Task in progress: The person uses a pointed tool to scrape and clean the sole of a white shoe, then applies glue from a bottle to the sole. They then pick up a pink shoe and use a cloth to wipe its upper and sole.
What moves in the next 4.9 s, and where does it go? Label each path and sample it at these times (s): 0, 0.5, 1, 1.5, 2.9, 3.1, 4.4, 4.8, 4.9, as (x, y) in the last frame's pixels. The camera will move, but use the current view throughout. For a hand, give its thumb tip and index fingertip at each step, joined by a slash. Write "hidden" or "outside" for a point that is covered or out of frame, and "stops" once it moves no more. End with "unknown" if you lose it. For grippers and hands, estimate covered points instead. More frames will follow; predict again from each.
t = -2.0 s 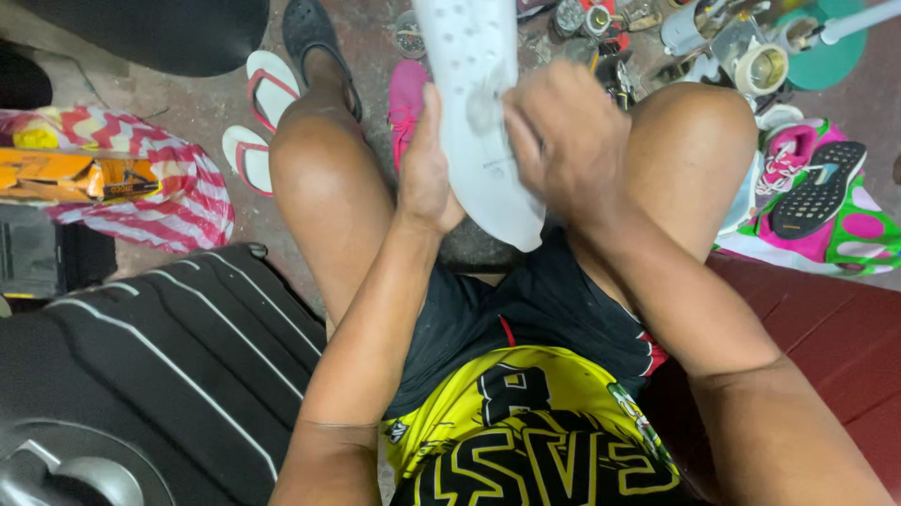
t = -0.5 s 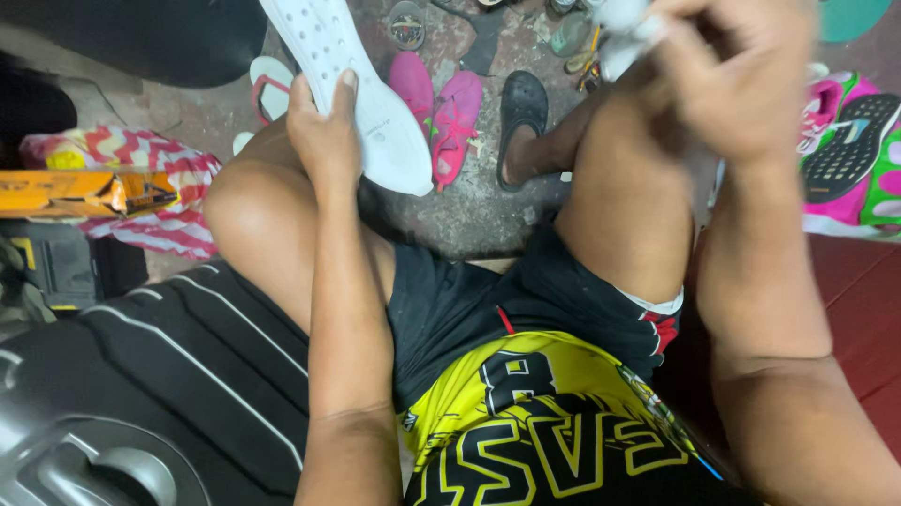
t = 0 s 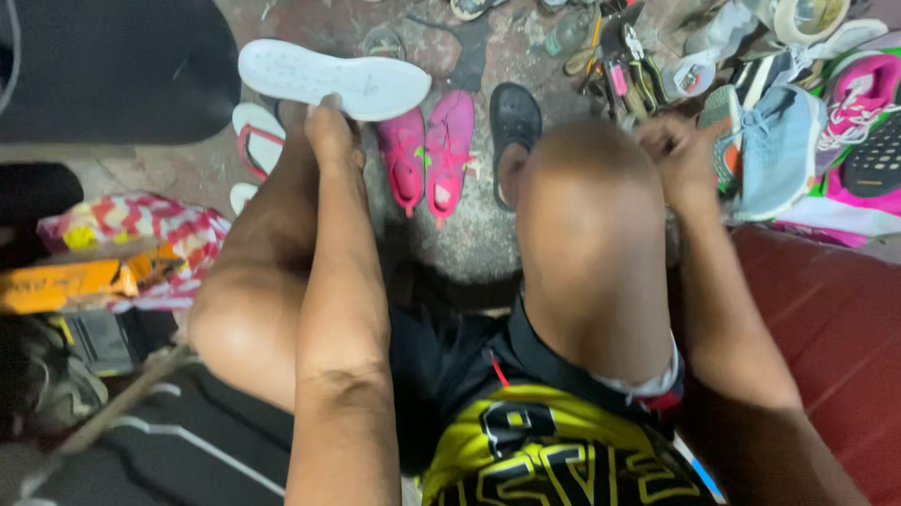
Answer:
white shoe sole: (335, 80) outside stops
small white cloth: hidden hidden hidden (569, 185) (545, 157) (549, 139) (550, 105) (574, 117) (571, 115)
pink sneaker with green swoosh: (449, 152) (449, 152) (449, 152) (450, 131) (464, 101) (462, 87) (496, 30) stops
left hand: (334, 96)/(337, 88) (357, 69)/(351, 70) (491, 142)/(487, 139) (442, 116)/(441, 122) (454, 120)/(440, 82) (451, 121)/(430, 81) (554, 109)/(546, 88) (564, 117)/(562, 113) (565, 116)/(561, 111)
right hand: (640, 141)/(639, 140) (575, 188)/(580, 191) (564, 181)/(571, 175) (583, 187)/(588, 183) (552, 168)/(559, 163) (552, 150)/(562, 151) (562, 107)/(555, 105) (577, 109)/(572, 112) (577, 109)/(570, 113)

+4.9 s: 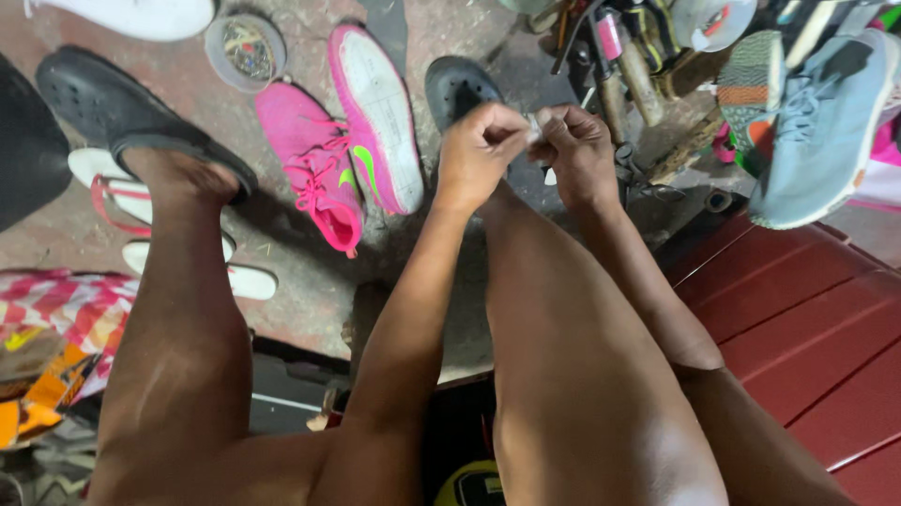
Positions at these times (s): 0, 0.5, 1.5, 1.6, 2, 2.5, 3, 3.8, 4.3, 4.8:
small white cloth: (536, 128) (551, 111) (519, 63) (514, 62) (493, 71) (499, 74) (544, 56) (539, 99) (543, 132) (676, 133)
pink sneaker with green swoosh: (377, 121) (377, 121) (377, 121) (377, 121) (377, 121) (377, 121) (377, 121) (377, 121) (370, 144) (366, 194)
clear glass bottle: (529, 6) (529, 6) (473, 100) (471, 104) (455, 121) (459, 125) (495, 66) outside stops
left hand: (526, 135)/(519, 127) (512, 82)/(481, 27) (473, 141)/(455, 64) (470, 149)/(452, 75) (460, 164)/(434, 106) (466, 165)/(436, 113) (485, 104)/(478, 26) (472, 47)/outside (395, 187)/(333, 187) (344, 193)/(343, 198)
right hand: (544, 116)/(534, 121) (552, 109)/(550, 108) (519, 63)/(527, 55) (517, 62)/(521, 56) (499, 68)/(496, 67) (502, 69)/(499, 69) (548, 53)/(552, 54) (543, 102)/(542, 96) (547, 134)/(542, 128) (690, 136)/(682, 125)

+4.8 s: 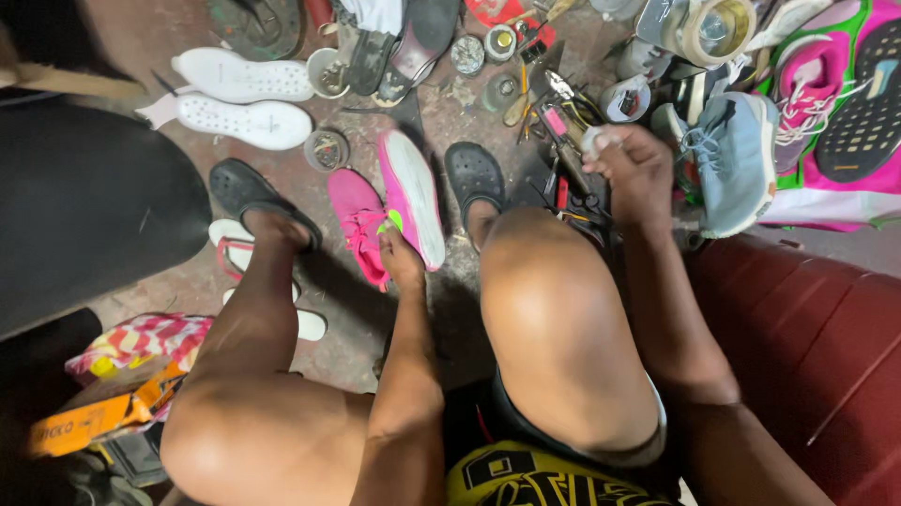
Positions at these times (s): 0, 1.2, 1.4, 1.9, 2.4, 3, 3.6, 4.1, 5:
small white cloth: (594, 141) (399, 494) (377, 470) (453, 293) (392, 423) (394, 438) (416, 504) (377, 404) (313, 466)
pink sneaker with green swoosh: (410, 200) outside outside outside outside outside outside outside outside
left hand: (393, 214)/(391, 223) (346, 390)/(317, 363) (357, 392)/(322, 363) (365, 399)/(339, 354) (349, 389)/(324, 341) (363, 383)/(354, 338) (363, 369)/(352, 311) outside (259, 453)/(257, 404)
right hand: (602, 141)/(597, 136) (392, 466)/(376, 470) (365, 464)/(348, 474) (437, 291)/(426, 299) (380, 414)/(361, 421) (395, 443)/(384, 442) (408, 478)/(400, 475) (398, 418)/(371, 384) (309, 468)/(300, 467)

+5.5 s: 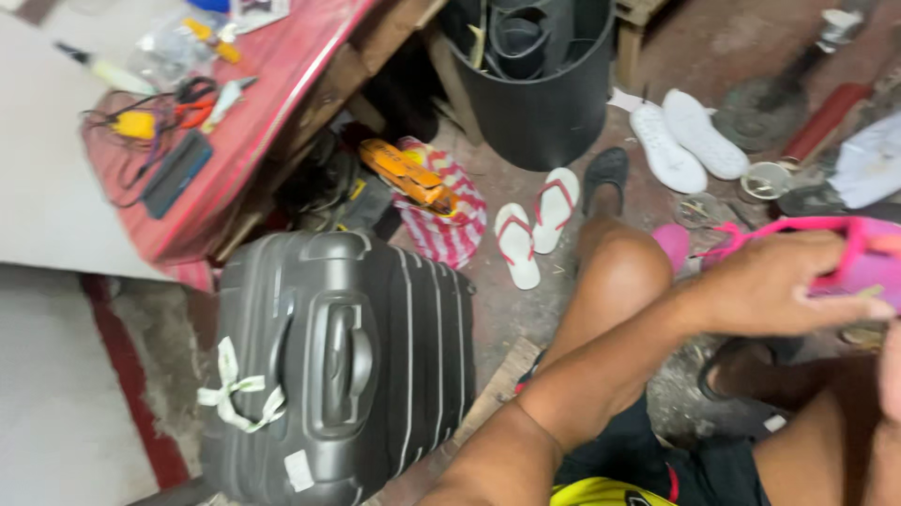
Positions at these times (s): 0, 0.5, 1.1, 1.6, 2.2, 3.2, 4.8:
small white cloth: hidden hidden (849, 308) outside (839, 309) (779, 310) hidden
pink sneaker with green swoosh: (845, 260) (805, 311) (741, 312) (785, 270) (764, 284) (751, 290) (784, 244)
left hand: (876, 324)/(880, 280) (827, 281)/(835, 258) (787, 287)/(808, 275) (774, 306)/(795, 281) (777, 292)/(793, 270) (771, 242)/(798, 232) (745, 208)/(764, 198)

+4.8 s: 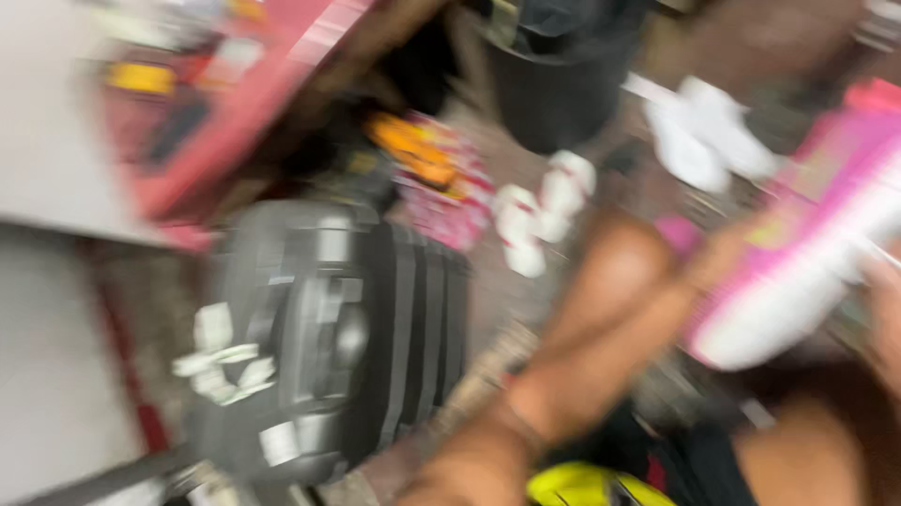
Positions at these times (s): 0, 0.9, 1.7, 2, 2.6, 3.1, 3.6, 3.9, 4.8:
small white cloth: hidden outside (754, 279) (768, 259) (697, 284) (715, 266) (782, 238) (809, 246) outside
pink sneaker with green swoosh: (809, 232) (808, 220) (775, 232) (782, 228) (751, 238) (744, 240) (766, 265) (850, 291) (868, 257)
left hand: (771, 195)/(790, 185) (786, 230)/(800, 176) (769, 190)/(794, 182) (765, 186)/(816, 193) (738, 186)/(794, 189) (738, 185)/(795, 186) (764, 209)/(795, 228) (849, 260)/(862, 223) (836, 282)/(854, 237)
right hand: (886, 218)/outside outside (749, 268)/(758, 259) (746, 264)/(754, 256) (704, 285)/(716, 277) (711, 280)/(720, 270) (796, 237)/(801, 229) (803, 152)/(809, 147) (887, 266)/(899, 266)

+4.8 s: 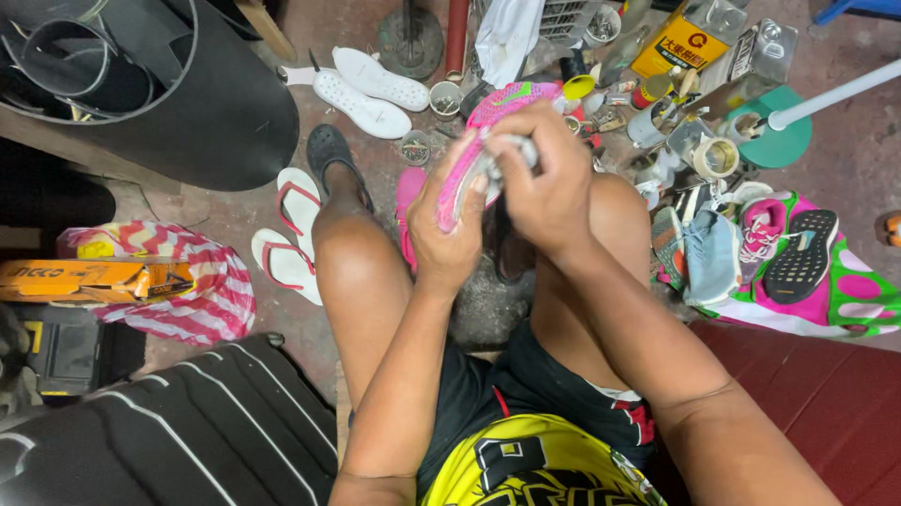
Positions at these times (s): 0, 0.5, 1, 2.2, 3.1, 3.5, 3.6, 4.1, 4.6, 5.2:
small white cloth: (507, 149) (450, 191) (519, 127) (444, 191) (474, 202) (492, 168) (473, 211) (493, 157) (516, 164) (464, 161)
pink sneaker with green swoosh: (481, 148) (493, 142) (466, 157) (440, 181) (410, 165) (405, 154) (408, 163) (421, 168) (465, 195) (464, 226)
left hand: (478, 179)/(466, 137) (452, 187)/(443, 158) (439, 183)/(430, 147) (467, 193)/(459, 160) (456, 176)/(441, 122) (449, 180)/(447, 118) (453, 180)/(448, 118) (451, 173)/(442, 123) (453, 176)/(442, 137) (386, 179)/(450, 142)
right hand: (494, 148)/(498, 144) (462, 173)/(461, 166) (500, 129)/(503, 118) (440, 183)/(431, 173) (468, 190)/(460, 178) (470, 181)/(467, 171) (471, 190)/(465, 179) (491, 168)/(488, 157) (513, 150)/(515, 145) (450, 163)/(448, 155)

